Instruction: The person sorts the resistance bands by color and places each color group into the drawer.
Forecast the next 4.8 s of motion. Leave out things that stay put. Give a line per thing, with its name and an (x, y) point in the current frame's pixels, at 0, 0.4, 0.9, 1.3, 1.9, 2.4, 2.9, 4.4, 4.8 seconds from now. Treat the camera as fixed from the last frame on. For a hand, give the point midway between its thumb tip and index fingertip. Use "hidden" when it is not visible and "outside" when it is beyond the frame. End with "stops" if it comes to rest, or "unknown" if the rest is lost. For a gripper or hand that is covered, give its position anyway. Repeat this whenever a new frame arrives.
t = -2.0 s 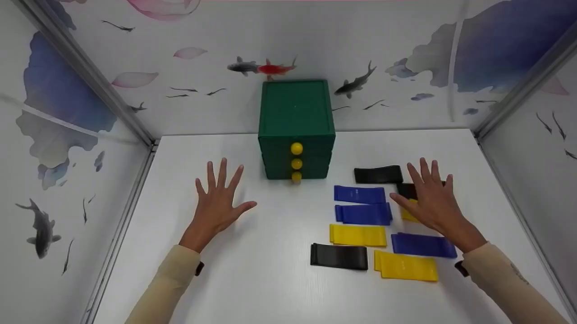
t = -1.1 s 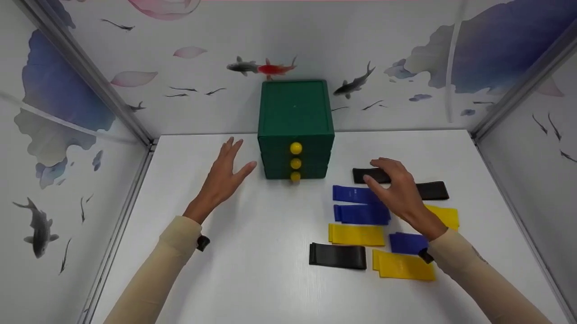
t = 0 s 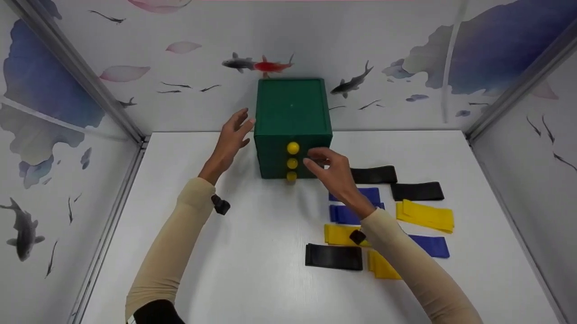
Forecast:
green drawer with yellow knob: (293, 144) (293, 144) (295, 144) (295, 144) (296, 161) (298, 169) stops
left hand: (256, 116) (263, 117) stops
right hand: (310, 158) (303, 155) (300, 152) (297, 152) (299, 173) (300, 188) (301, 195) (373, 190) (379, 189)

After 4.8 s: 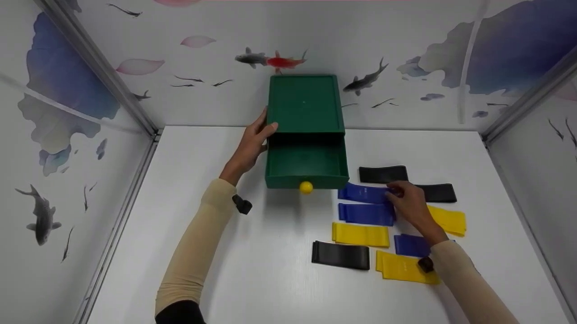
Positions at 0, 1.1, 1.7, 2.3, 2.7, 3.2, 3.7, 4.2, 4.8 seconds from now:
blue resistance band: (364, 193) (363, 194) (368, 187) (381, 164) (374, 138) (334, 129) (306, 139) (285, 147) (300, 152)
right hand: (389, 189) (387, 193) (389, 181) (404, 153) (399, 123) (357, 111) (315, 124) (297, 132) (320, 143)

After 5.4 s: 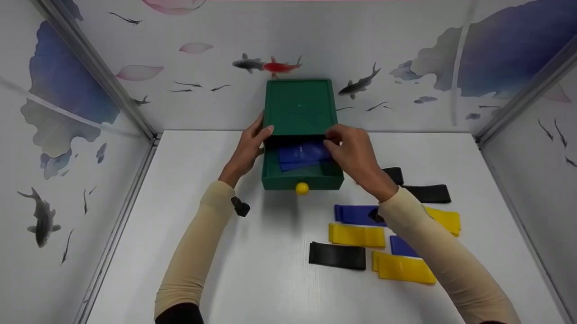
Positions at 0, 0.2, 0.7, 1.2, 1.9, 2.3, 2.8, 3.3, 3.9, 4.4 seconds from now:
blue resistance band: (358, 215) (358, 215) (358, 215) (358, 215) (358, 215) (362, 215) (361, 215) (362, 211) (379, 194) (382, 158)
right hand: (329, 141) (342, 141) (367, 166) (377, 191) (388, 209) (388, 210) (388, 213) (388, 208) (398, 182) (402, 150)

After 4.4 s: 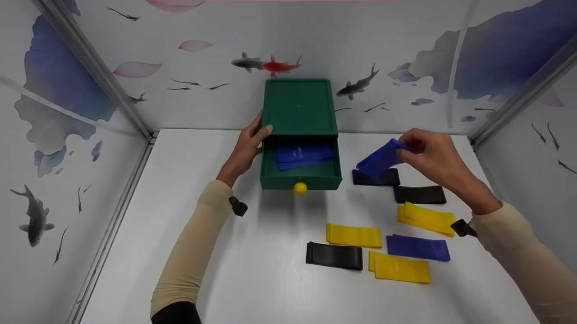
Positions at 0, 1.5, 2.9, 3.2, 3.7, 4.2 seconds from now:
blue resistance band: (382, 158) (291, 147) (303, 160) stops
right hand: (400, 151) (301, 136) (323, 151) (331, 151) (362, 161) (386, 191)

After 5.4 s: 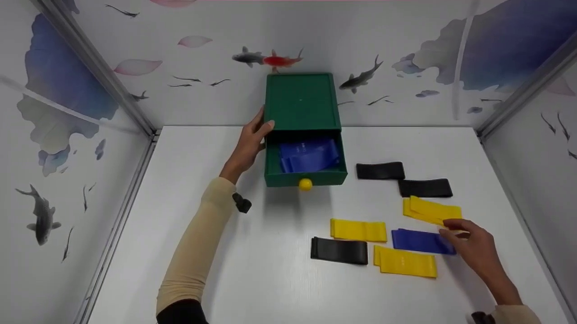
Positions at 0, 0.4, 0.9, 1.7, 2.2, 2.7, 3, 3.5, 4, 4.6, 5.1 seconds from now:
blue resistance band: (423, 241) (424, 243) (424, 243) (416, 213) (409, 180) (394, 143) (374, 130) (335, 121) (298, 139) (292, 149) (301, 153)
right hand: (441, 225) (449, 236) (453, 240) (436, 203) (422, 168) (408, 131) (391, 114) (351, 103) (310, 118) (306, 133) (325, 138)

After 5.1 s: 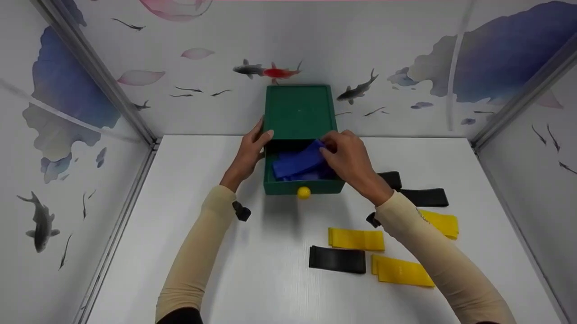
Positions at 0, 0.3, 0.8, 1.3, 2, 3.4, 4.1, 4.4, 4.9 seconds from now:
green drawer with yellow knob: (304, 175) (304, 175) (304, 175) (304, 175) (304, 175) (304, 167) (302, 155) (302, 149) (302, 147)
right hand: (323, 147) (329, 150) (344, 161) (340, 178) (322, 204) (303, 185) (301, 165) (303, 158) (302, 157)

